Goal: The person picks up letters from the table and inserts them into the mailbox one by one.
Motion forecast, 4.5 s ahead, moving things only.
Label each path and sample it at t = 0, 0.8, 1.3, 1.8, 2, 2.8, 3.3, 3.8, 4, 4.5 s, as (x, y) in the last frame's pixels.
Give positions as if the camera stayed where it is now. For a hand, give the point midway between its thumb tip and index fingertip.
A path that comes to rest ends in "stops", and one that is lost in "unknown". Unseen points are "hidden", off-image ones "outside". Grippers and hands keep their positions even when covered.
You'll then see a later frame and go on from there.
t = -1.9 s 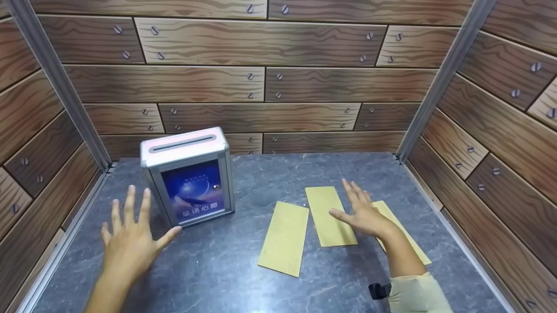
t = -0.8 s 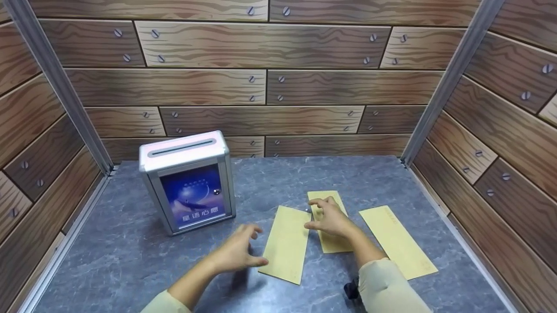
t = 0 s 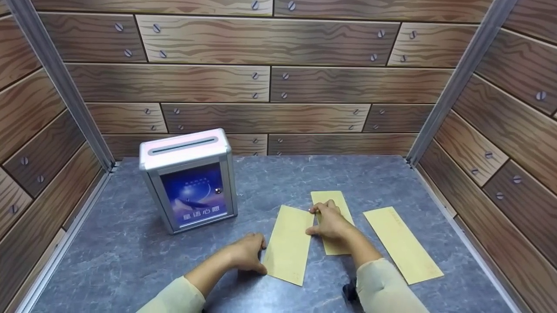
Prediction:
yellow paper envelope: (289, 244) (289, 242) (289, 245) (289, 242) (290, 242) (295, 228) (294, 219) (286, 225) (282, 222) (263, 207)
right hand: (315, 224) (314, 221) (316, 226) (315, 224) (316, 223) (325, 200) (323, 187) (311, 188) (308, 190) (293, 196)

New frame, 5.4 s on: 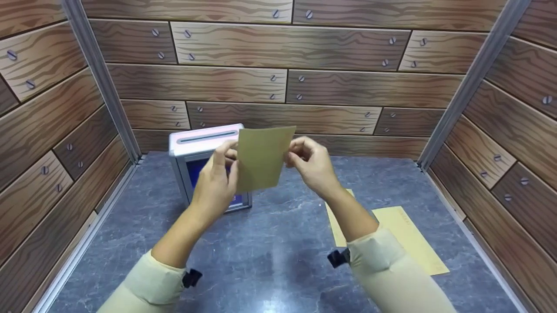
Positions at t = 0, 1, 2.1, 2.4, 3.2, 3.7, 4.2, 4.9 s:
yellow paper envelope: (262, 159) (223, 109) (212, 121) (213, 123) (213, 132) hidden hidden hidden
left hand: (246, 156) (205, 110) (200, 119) (202, 122) (205, 137) (205, 139) (221, 143) (295, 181)
right hand: (294, 157) (259, 112) (246, 119) (245, 116) (242, 132) (253, 135) (291, 145) (344, 169)

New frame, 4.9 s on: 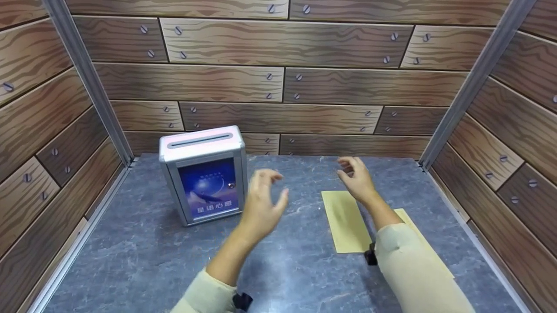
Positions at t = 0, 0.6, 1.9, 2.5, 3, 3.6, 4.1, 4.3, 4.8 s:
yellow paper envelope: (346, 221) (346, 221) (343, 220) (341, 220) (340, 220) (342, 217) (343, 216) (343, 216) (338, 212)
left hand: (293, 187) (331, 218) (335, 242) (332, 240) (332, 240) (331, 239) (331, 243) (330, 243) (325, 237)
right hand: (344, 171) (354, 192) (351, 203) (351, 204) (354, 200) (360, 198) (359, 197) (359, 197) (360, 190)

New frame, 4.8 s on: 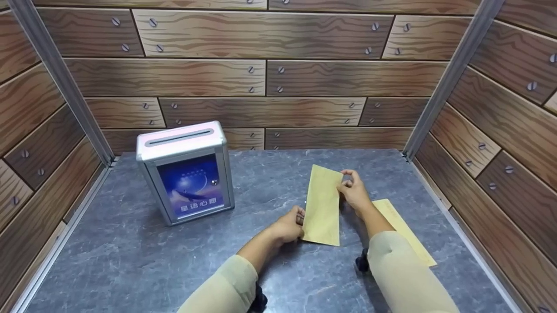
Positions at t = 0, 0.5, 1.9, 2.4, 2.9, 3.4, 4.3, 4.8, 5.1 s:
yellow paper envelope: (323, 205) (316, 200) (289, 207) (284, 205) (276, 195) (263, 185) (234, 164) (213, 133) (199, 114)
left hand: (312, 230) (303, 225) (276, 183) (271, 174) (262, 173) (249, 168) (218, 149) (194, 124) (178, 110)
right hand: (345, 182) (342, 173) (317, 173) (312, 170) (305, 165) (292, 162) (267, 145) (251, 118) (242, 102)

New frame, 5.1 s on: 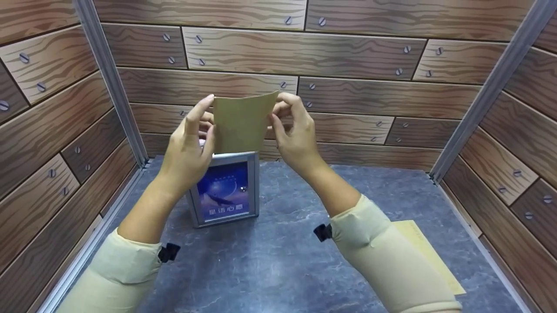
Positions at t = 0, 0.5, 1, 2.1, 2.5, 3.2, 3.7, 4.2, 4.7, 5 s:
yellow paper envelope: (241, 123) (225, 119) (218, 121) (221, 139) (224, 143) hidden hidden hidden hidden hidden
left hand: (224, 119) (207, 116) (201, 118) (210, 143) (214, 149) (234, 150) (275, 173) (306, 194) (353, 211) (376, 220)
right hand: (280, 114) (263, 109) (255, 114) (249, 138) (251, 143) (290, 158) (334, 185) (394, 209) (436, 243) (438, 257)

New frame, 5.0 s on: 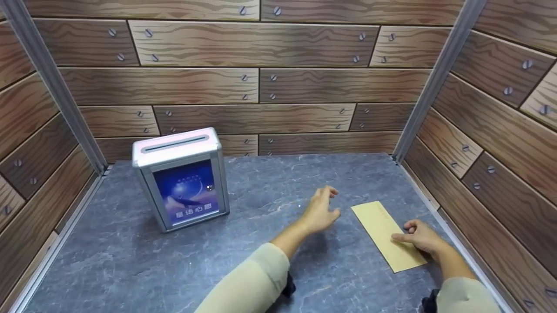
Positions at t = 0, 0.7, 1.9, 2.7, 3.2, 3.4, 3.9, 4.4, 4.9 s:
yellow paper envelope: (388, 236) (395, 232) (393, 231) (393, 233) (390, 235) (385, 234) (359, 222) (321, 216) (299, 214)
left hand: (344, 205) (358, 218) (360, 223) (354, 219) (351, 218) (349, 213) (336, 187) (306, 178) (284, 178)
right hand: (403, 232) (402, 240) (398, 237) (399, 239) (400, 241) (398, 242) (373, 236) (342, 227) (319, 217)

